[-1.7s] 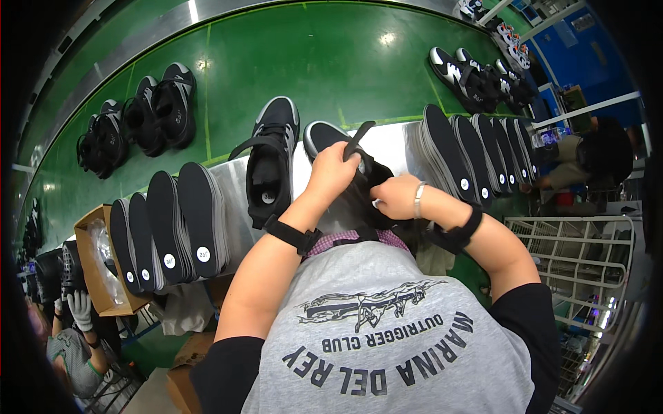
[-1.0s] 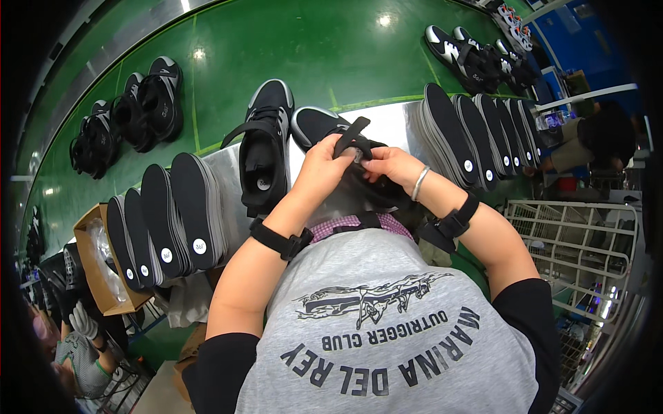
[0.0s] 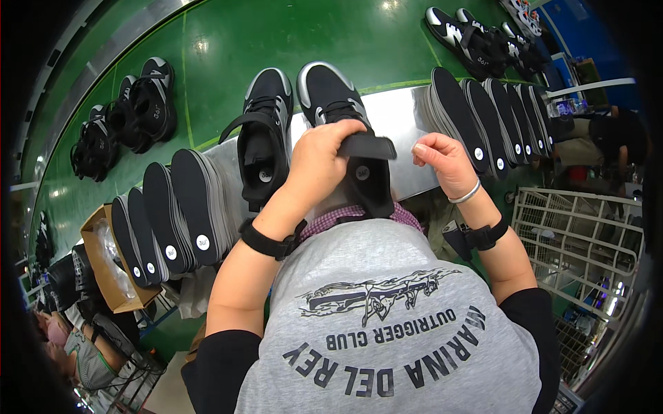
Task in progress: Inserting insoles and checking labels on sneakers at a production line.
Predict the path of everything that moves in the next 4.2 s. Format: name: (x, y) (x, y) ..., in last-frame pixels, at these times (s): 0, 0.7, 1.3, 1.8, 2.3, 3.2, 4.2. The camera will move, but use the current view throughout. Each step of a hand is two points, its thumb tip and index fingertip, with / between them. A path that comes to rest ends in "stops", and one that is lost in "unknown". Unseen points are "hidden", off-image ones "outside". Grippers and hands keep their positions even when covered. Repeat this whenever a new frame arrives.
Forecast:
black and grey strap sneaker: (265, 140) (265, 140) (262, 123) (233, 96) (192, 82) stops
black and grey strap sneaker: (347, 135) (355, 131) (326, 134) (282, 113) (230, 67) stops
black and grey strap sneaker: (456, 41) (456, 41) (456, 41) (456, 41) (456, 41) (446, 40) (349, 134)
black and grey strap sneaker: (483, 40) (483, 40) (483, 40) (483, 40) (483, 40) (475, 35) (404, 113)
left hand: (347, 150)/(360, 131) (142, 187)/(141, 179) (318, 169)/(275, 136) (263, 118)/(254, 90) (327, 158)/(301, 138) (358, 196)/(320, 163) (365, 157)/(354, 124)
right hand: (417, 150)/(415, 153) (384, 205)/(376, 174) (354, 203)/(351, 190) (380, 179)/(370, 158) (473, 104)/(472, 92) (473, 66)/(474, 59) (443, 122)/(448, 113)

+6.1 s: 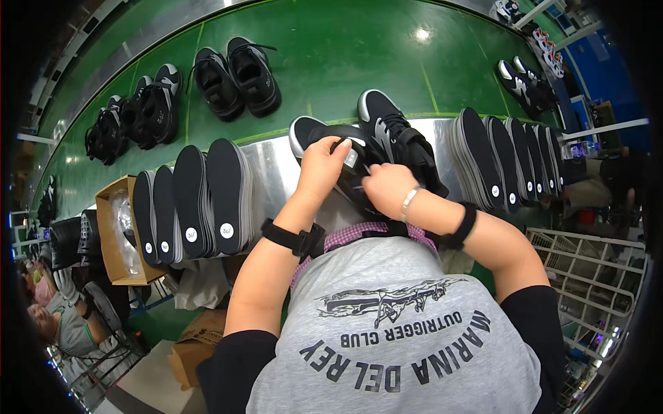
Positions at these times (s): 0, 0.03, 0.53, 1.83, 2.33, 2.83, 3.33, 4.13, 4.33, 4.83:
black and grey strap sneaker: (342, 166) (343, 165) (340, 165) (314, 148) (314, 148) (319, 147) (302, 140) stops
black and grey strap sneaker: (402, 143) (402, 143) (402, 143) (402, 143) (402, 143) (402, 143) (396, 152) (401, 144) (402, 144) (399, 157)
black insole with white sticker: (359, 186) (359, 183) hidden hidden (334, 160) stops
black insole with white sticker: hidden hidden hidden hidden (498, 156) (498, 156) (498, 156) (500, 150) (499, 148) (492, 179)
left hand: (346, 143)/(345, 143) (347, 143)/(347, 145) (346, 145)/(345, 147) (373, 155)/(365, 143) (116, 226)/(108, 233) (370, 194)/(356, 170) (364, 187)/(366, 136) (374, 155)/(371, 132) (384, 159)/(382, 139) (392, 132)/(388, 131)
right hand: (378, 196)/(380, 193) (374, 196)/(376, 193) (376, 197)/(372, 193) (391, 168)/(389, 174) (436, 154)/(435, 147) (415, 161)/(413, 145) (395, 165)/(395, 161) (497, 164)/(506, 157) (497, 166)/(507, 157) (486, 164)/(481, 167)

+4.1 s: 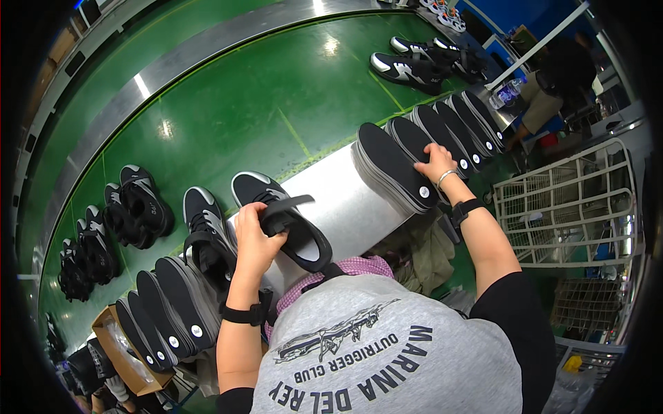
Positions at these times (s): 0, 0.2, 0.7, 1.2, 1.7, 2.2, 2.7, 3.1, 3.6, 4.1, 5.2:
black and grey strap sneaker: (208, 236) (208, 236) (208, 236) (208, 236) (208, 236) (208, 236) (208, 236) (208, 236) (208, 236) (208, 236) (214, 215)
black and grey strap sneaker: (282, 219) (281, 221) (292, 227) (291, 225) (294, 225) (295, 220) (301, 224) (299, 226) (244, 225) (274, 218) (259, 212)
black insole with white sticker: (416, 145) (415, 143) (404, 193) (327, 222) (330, 224) (333, 226) (336, 228) (326, 227) (314, 226) (301, 224) hidden
left hand: (278, 228)/(264, 210) (287, 228)/(275, 214) (286, 198)/(283, 196) (290, 199)/(290, 199) (293, 199)/(290, 198) (292, 200)/(289, 197) (297, 200)/(293, 199) (298, 208)/(299, 206) (292, 212)/(273, 197) (114, 329)/(107, 330) (261, 247)/(224, 210)
right hand: (418, 162)/(425, 149) (420, 162)/(427, 147) (389, 184)/(388, 187) (339, 238)/(339, 225) (334, 228)/(335, 226) (341, 226)/(337, 224) (356, 254)/(352, 232) (311, 218)/(315, 222) (324, 218)/(325, 222) (331, 217)/(329, 204) (286, 287)/(280, 265)

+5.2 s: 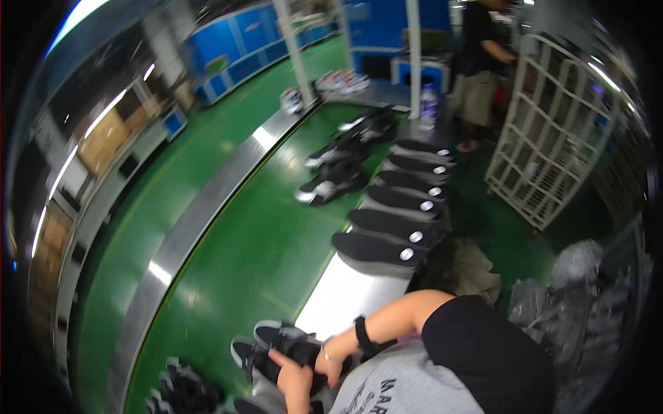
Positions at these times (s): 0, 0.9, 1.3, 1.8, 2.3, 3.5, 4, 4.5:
black and grey strap sneaker: (259, 360) hidden hidden (230, 398) stops
black and grey strap sneaker: (292, 345) hidden hidden (243, 382) stops
left hand: (305, 368)/(265, 354) (325, 304)/(318, 293) (411, 313)/(410, 297) (438, 387)/(431, 385) (461, 382)/(452, 380) (447, 357)/(444, 358) (472, 370)/(466, 369) (587, 384)/(580, 384)
right hand: (336, 388)/(328, 375) (415, 357)/(413, 353) (439, 366)/(438, 362) (500, 381)/(498, 381) (524, 387)/(519, 392) outside outside outside

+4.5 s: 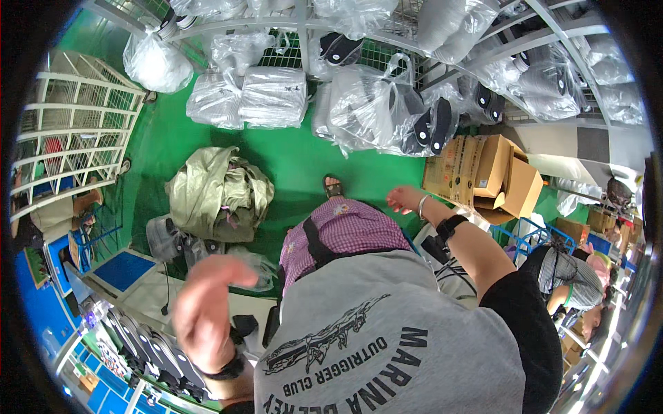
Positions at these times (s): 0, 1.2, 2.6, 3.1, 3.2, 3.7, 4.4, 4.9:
right hand: (387, 196)/(387, 202) (379, 172)/(382, 175) (384, 161)/(386, 164) (363, 163)/(367, 164) (351, 165)/(357, 166) (326, 188)/(333, 185) (304, 220)/(296, 205) (313, 232)/(300, 218)

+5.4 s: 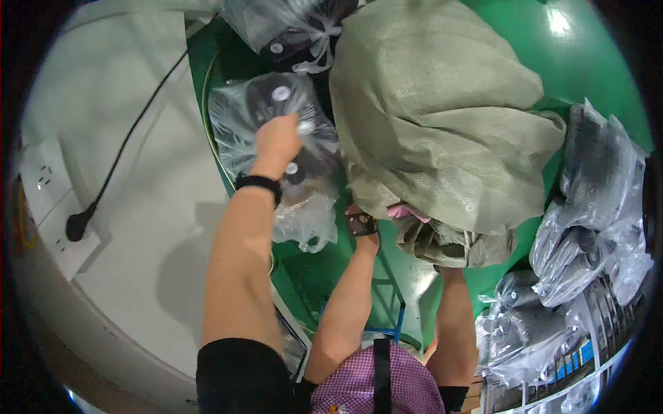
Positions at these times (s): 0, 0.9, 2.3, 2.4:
clear plastic bag of insoles: (271, 129) (271, 119) (464, 169) (464, 169)
left hand: (292, 128)/(293, 126) (229, 147)/(230, 134) (557, 199)/(562, 180) (548, 179)/(553, 158)
right hand: (421, 408)/(439, 394) outside/(434, 410) outside/(424, 408) outside/(423, 407)

